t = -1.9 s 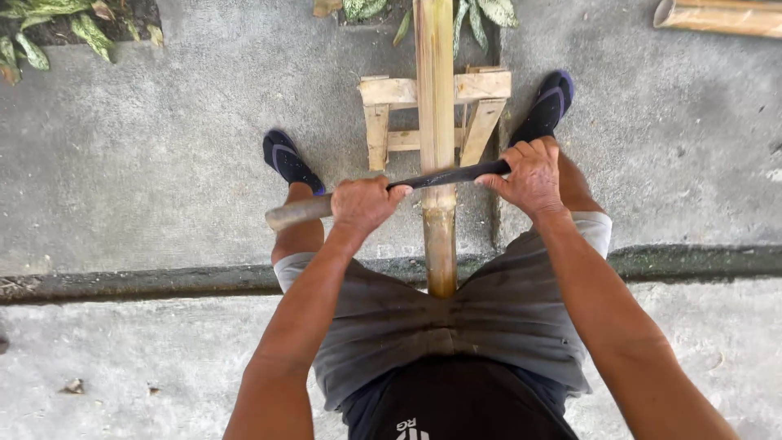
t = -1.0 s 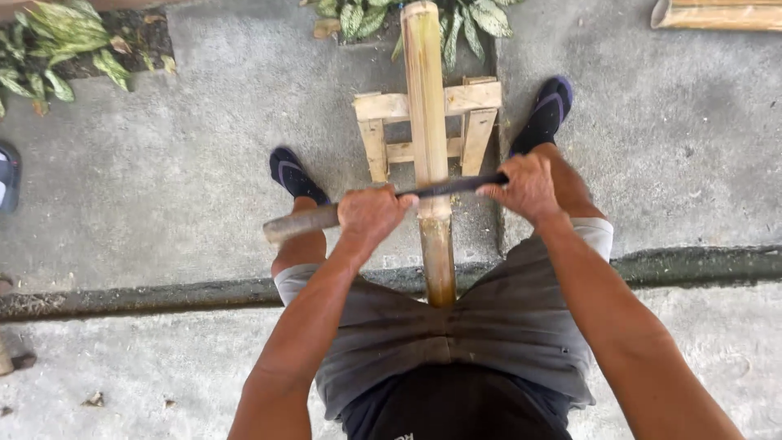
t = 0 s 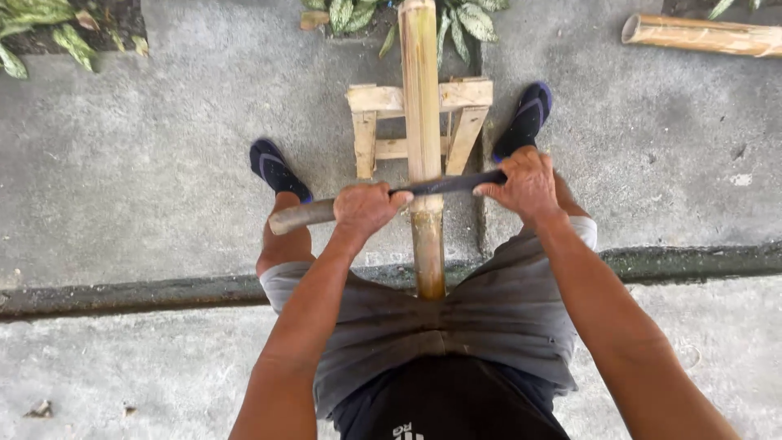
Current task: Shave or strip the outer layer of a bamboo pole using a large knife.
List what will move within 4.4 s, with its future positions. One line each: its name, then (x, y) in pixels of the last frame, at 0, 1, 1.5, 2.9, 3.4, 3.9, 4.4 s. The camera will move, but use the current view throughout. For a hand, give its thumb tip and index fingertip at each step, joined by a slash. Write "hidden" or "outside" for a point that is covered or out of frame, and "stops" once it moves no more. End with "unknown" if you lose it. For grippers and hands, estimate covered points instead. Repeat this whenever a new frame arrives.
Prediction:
large knife with wooden handle: (415, 189) (420, 184) (422, 204) (413, 192) (413, 209) (411, 210) (404, 119)
left hand: (413, 201)/(381, 215) (409, 202)/(383, 212) (409, 208)/(385, 213) (410, 209)/(378, 221) (406, 207)/(376, 219) (401, 215)/(375, 220) (388, 127)/(361, 146)
right hand: (476, 194)/(502, 168) (473, 186)/(505, 165) (475, 209)/(505, 185) (470, 195)/(500, 178) (469, 214)/(497, 197) (466, 213)/(493, 193) (456, 119)/(485, 104)

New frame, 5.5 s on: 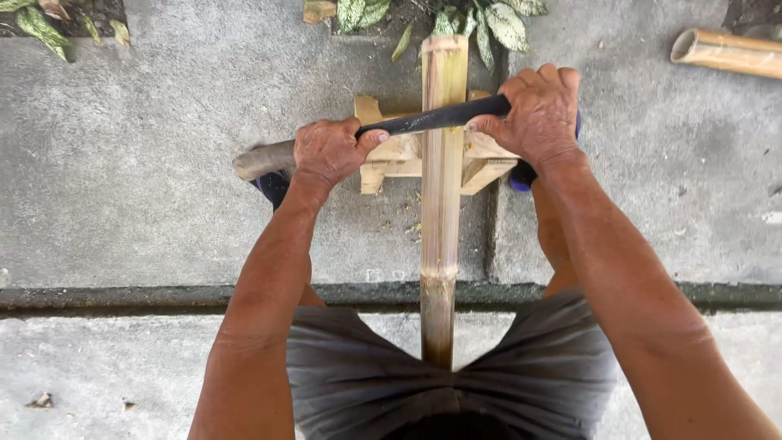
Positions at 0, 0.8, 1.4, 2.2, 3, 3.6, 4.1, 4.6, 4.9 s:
large knife with wooden handle: (413, 123) (406, 262) (412, 73) (409, 102) (410, 185) (417, 194) (416, 201) (415, 223) (413, 257)
left hand: (386, 136)/(357, 143) (389, 271)/(359, 266) (390, 84)/(356, 99) (381, 117)/(348, 137) (388, 201)/(359, 207) (399, 210)/(367, 211) (397, 224)/(367, 227) (399, 241)/(369, 239) (398, 266)/(369, 259)
right hand: (470, 132)/(505, 105) (460, 277)/(494, 253) (478, 78)/(519, 60) (463, 97)/(508, 89) (467, 185)/(501, 165) (475, 202)/(509, 175) (472, 216)/(509, 196) (469, 236)/(507, 213) (469, 270)/(502, 249)

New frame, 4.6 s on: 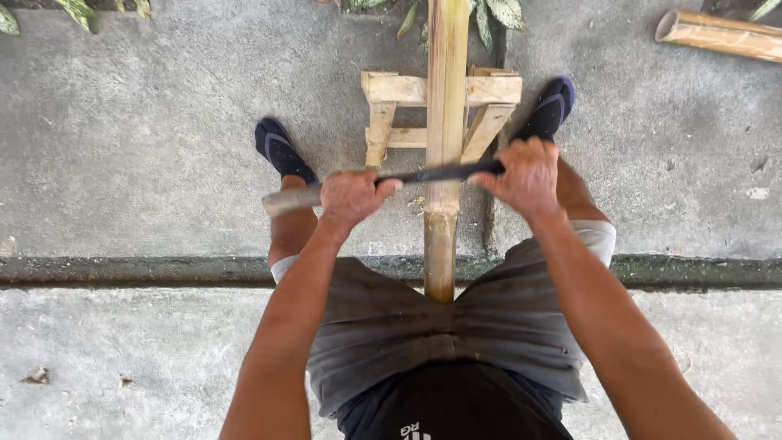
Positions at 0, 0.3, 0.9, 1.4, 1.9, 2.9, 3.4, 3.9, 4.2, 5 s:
large knife with wooden handle: (417, 177) (415, 208) (412, 232) (424, 100) (429, 65) (437, 56) (437, 54) (442, 42) (444, 39) (441, 51)
left hand: (401, 194)/(372, 199) (401, 214)/(372, 215) (375, 259)/(360, 241) (367, 117)/(344, 107) (367, 78)/(352, 65) (369, 65)/(355, 64) (378, 57)/(359, 49) (373, 48)/(362, 44) (370, 56)/(360, 51) (368, 64)/(357, 57)
right hand: (467, 184)/(502, 166) (468, 216)/(498, 199) (476, 232)/(499, 217) (495, 98)/(516, 65) (492, 29)/(511, 50) (513, 11)/(523, 47) (513, 20)/(528, 57) (517, 2)/(534, 42) outside/(533, 33) (513, 14)/(529, 51)

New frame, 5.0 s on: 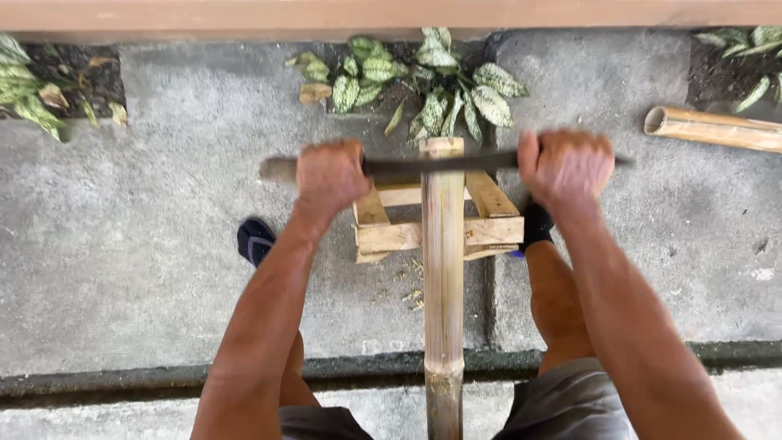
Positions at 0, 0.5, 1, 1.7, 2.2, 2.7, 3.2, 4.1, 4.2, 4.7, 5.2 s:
large knife with wooden handle: (445, 164) (437, 151) (427, 186) (424, 191) (423, 177) (420, 176) (424, 200) (409, 184) (404, 172) (410, 173) (411, 195)
left hand: (363, 173)/(351, 165) (365, 172)/(347, 161) (359, 187)/(348, 190) (357, 192)/(345, 192) (345, 180)/(344, 186) (344, 174)/(345, 182) (352, 197)/(347, 198) (342, 178)/(344, 186) (350, 172)/(344, 183) (344, 175)/(342, 187) (346, 190)/(346, 201)
right hand: (527, 132)/(544, 165) (524, 103)/(537, 128) (512, 147)/(515, 173) (513, 144)/(512, 169) (508, 143)/(508, 174) (506, 143)/(511, 169) (512, 153)/(510, 179) (502, 136)/(493, 165) (497, 144)/(492, 174) (497, 134)/(497, 166) (501, 151)/(495, 177)

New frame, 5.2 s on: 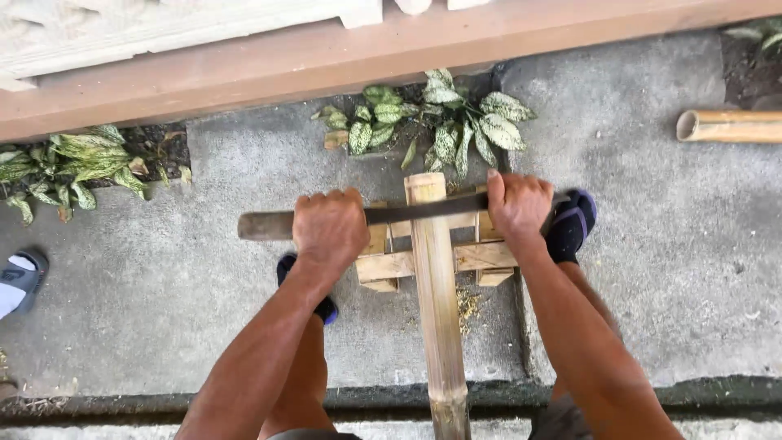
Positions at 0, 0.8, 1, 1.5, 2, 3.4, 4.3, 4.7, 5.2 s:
large knife with wooden handle: (407, 213) (402, 204) (401, 211) (399, 197) (403, 199) (415, 170) (422, 209) (423, 190) (423, 193)
left hand: (342, 210)/(342, 220) (350, 207)/(342, 214) (348, 211)/(334, 225) (354, 197)/(346, 205) (350, 203)/(349, 208) (363, 184)/(350, 184) (370, 207)/(349, 212) (368, 201)/(353, 193) (354, 195)/(352, 196)
right hand: (496, 167)/(499, 193) (494, 160)/(487, 187) (490, 154)/(497, 185) (493, 160)/(485, 183) (494, 156)/(491, 179) (511, 112)/(511, 144) (498, 158)/(518, 194) (507, 149)/(521, 182) (509, 149)/(519, 188)

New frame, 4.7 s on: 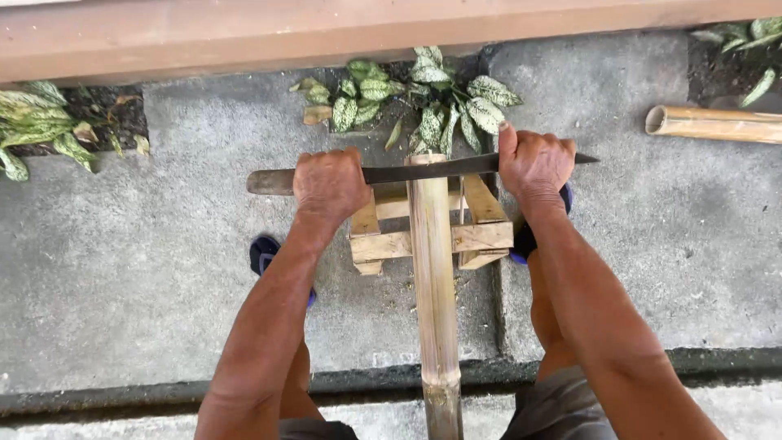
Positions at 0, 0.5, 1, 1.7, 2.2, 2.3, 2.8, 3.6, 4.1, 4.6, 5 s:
large knife with wooden handle: (423, 171) (423, 174) (424, 182) (411, 177) (415, 192) (411, 170) (436, 191) (442, 191) (442, 180) (445, 174) (449, 190)
left hand: (366, 182)/(350, 173) (351, 176)/(349, 177) (349, 183)/(347, 181) (359, 183)/(348, 183) (366, 188)/(362, 195) (377, 173)/(362, 172) (366, 198)/(353, 189) (372, 201)/(366, 188) (375, 192)/(366, 181) (378, 183)/(370, 168) (382, 198)/(373, 187)
right hand: (508, 132)/(515, 165) (509, 132)/(513, 171) (511, 141)/(516, 162) (506, 125)/(498, 154) (506, 156)/(493, 180) (504, 140)/(490, 166) (512, 146)/(527, 178) (520, 141)/(539, 180) (518, 138)/(540, 179) (528, 136)/(545, 177) (520, 140)/(543, 182)

